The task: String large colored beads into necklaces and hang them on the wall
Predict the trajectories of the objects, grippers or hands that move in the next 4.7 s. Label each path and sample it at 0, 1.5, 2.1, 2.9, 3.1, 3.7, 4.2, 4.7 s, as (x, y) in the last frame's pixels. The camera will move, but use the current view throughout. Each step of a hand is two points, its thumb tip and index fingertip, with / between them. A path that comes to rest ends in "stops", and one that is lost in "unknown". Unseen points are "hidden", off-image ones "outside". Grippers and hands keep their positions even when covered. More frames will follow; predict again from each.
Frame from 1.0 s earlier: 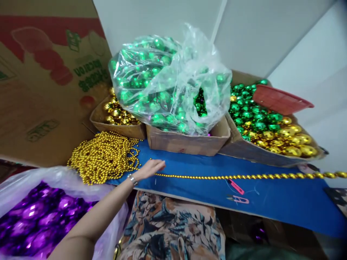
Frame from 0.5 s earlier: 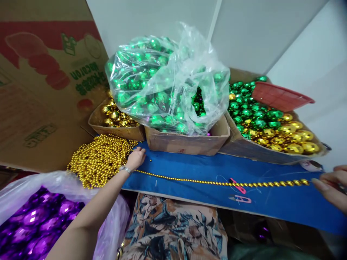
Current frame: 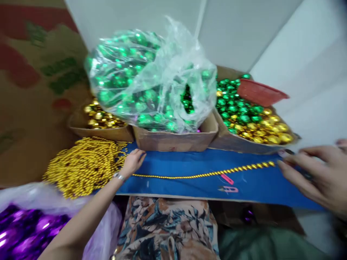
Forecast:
short gold bead strand: (206, 175) (174, 180) (179, 193) (185, 190) (186, 189) (179, 187) (179, 187) (185, 163)
long gold bead chain: (86, 167) (125, 162) (125, 163) (91, 164) (92, 164) (114, 163) (121, 162) (95, 164)
left hand: (144, 156)/(144, 155) (142, 189)/(146, 187) (143, 199)/(149, 197) (145, 187)/(143, 187) (145, 186)/(144, 186) (145, 185)/(143, 186) (145, 183)/(143, 185) (151, 171)/(149, 173)
right hand: (273, 166)/(275, 161) (223, 176)/(225, 180) (228, 188)/(233, 193) (228, 190)/(232, 194) (228, 189)/(232, 194) (227, 189)/(231, 192) (228, 188)/(231, 192) (223, 156)/(224, 155)

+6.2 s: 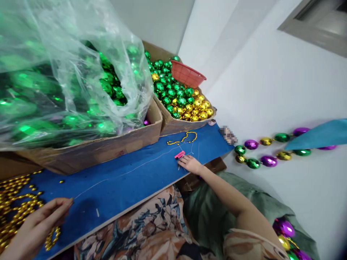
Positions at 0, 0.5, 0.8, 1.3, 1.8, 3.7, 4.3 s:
long gold bead chain: (19, 209) outside outside hidden outside stops
pink thread snips: (181, 161) (143, 169) (128, 173) (120, 176) (114, 180) hidden (251, 170)
left hand: (73, 201)/(73, 203) (74, 201)/(73, 208) (71, 200)/(70, 209) (79, 191)/(83, 195) (70, 185)/(71, 186) unknown
right hand: (183, 164)/(179, 162) (145, 172)/(142, 166) (128, 176)/(131, 173) (117, 180)/(118, 173) (114, 184)/(114, 179) (249, 129)/(240, 129) (246, 170)/(247, 168)

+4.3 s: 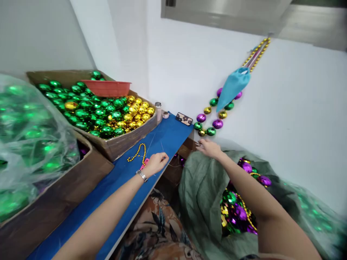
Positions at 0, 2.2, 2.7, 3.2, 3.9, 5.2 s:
short gold bead strand: (139, 152) hidden (101, 182) (98, 184) (88, 190) (85, 191)
pink thread snips: (200, 144) (155, 164) (160, 166) stops
long metal needle: hidden (160, 145) (159, 147) (150, 145) (63, 223) (73, 229)
right hand: (196, 147)/(198, 144) (152, 164)/(153, 162) (163, 152)/(167, 151) (150, 150)/(152, 149) (83, 220)/(81, 217) (77, 231)/(71, 232)

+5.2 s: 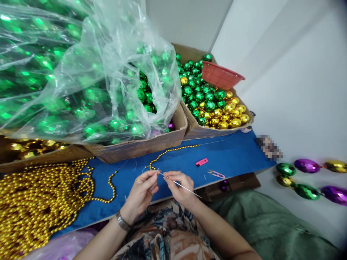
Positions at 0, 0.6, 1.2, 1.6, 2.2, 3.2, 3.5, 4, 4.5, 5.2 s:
short gold bead strand: (167, 151) (170, 151) (193, 146) (180, 159) (185, 158) stops
long metal needle: (180, 186) (184, 169) (199, 99) (174, 122) (180, 156) (178, 148) (176, 145) (170, 149) (159, 163) (157, 170)
plastic bag of green beads: (89, 76) (89, 76) (89, 76) (89, 76) (89, 76) (83, 78) (74, 66) stops
large purple bead: hidden hidden hidden hidden hidden hidden hidden (152, 133) (143, 151) (144, 163)
left hand: (158, 175)/(158, 173) (151, 165)/(150, 167) (155, 168)/(154, 172) (151, 172)/(150, 176) (170, 125)/(169, 132) (155, 116)/(157, 112) (157, 137)/(163, 134) (150, 128)/(156, 124) (138, 148)/(141, 139) (144, 166)/(141, 152)
right hand: (167, 181)/(168, 180) (178, 166)/(179, 166) (194, 122)/(191, 120) (181, 135)/(176, 133) (181, 160)/(175, 159) (184, 159)/(179, 159) (183, 159)/(177, 157) (182, 165)/(176, 162) (175, 176)/(168, 172) (168, 176)/(163, 175)

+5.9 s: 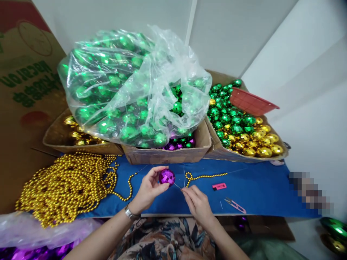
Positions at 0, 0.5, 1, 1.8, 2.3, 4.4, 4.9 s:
long metal needle: (177, 186) (172, 182) (164, 181) (160, 183) (156, 184) hidden (189, 168)
large purple bead: (167, 178) (175, 185) (170, 186) (164, 187) (159, 188) (188, 183) (188, 187)
large green bead: hidden hidden hidden hidden hidden (230, 133) (178, 151)
left hand: (169, 185)/(166, 169) (159, 181)/(161, 174) (121, 165)/(123, 165) (119, 166)/(121, 167) (143, 172)/(144, 172) (235, 137)/(232, 127) (177, 145)/(179, 141)
right hand: (186, 193)/(181, 190) (184, 194)/(178, 191) (179, 194)/(174, 192) (174, 195)/(169, 195) (170, 196)/(166, 196) (205, 180)/(195, 179) (199, 185)/(192, 183)

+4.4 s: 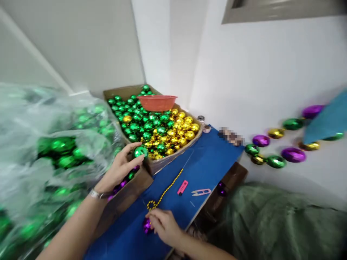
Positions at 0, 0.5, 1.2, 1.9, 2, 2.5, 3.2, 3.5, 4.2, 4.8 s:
long metal needle: hidden (121, 227) (120, 240) (121, 246) (119, 246) (119, 239) (120, 250) (123, 253) (121, 258) (120, 259)
large purple bead: (147, 225) (152, 227) (158, 230) stops
large green bead: (141, 153) (84, 229) (68, 257) outside outside outside outside outside outside outside
left hand: (144, 156)/(141, 144) (70, 229)/(88, 207) (56, 255)/(78, 231) outside/(80, 237) outside/(79, 237) outside/(84, 240) outside/(86, 242) outside/(92, 245) outside/(89, 253) outside/(86, 257)
right hand: (151, 216)/(145, 220) (139, 240)/(133, 241) (144, 240)/(139, 239) (146, 241)/(141, 242) (146, 243)/(140, 243) (142, 244)/(138, 242) (140, 248)/(137, 247) (135, 254)/(131, 254) (132, 259)/outside outside

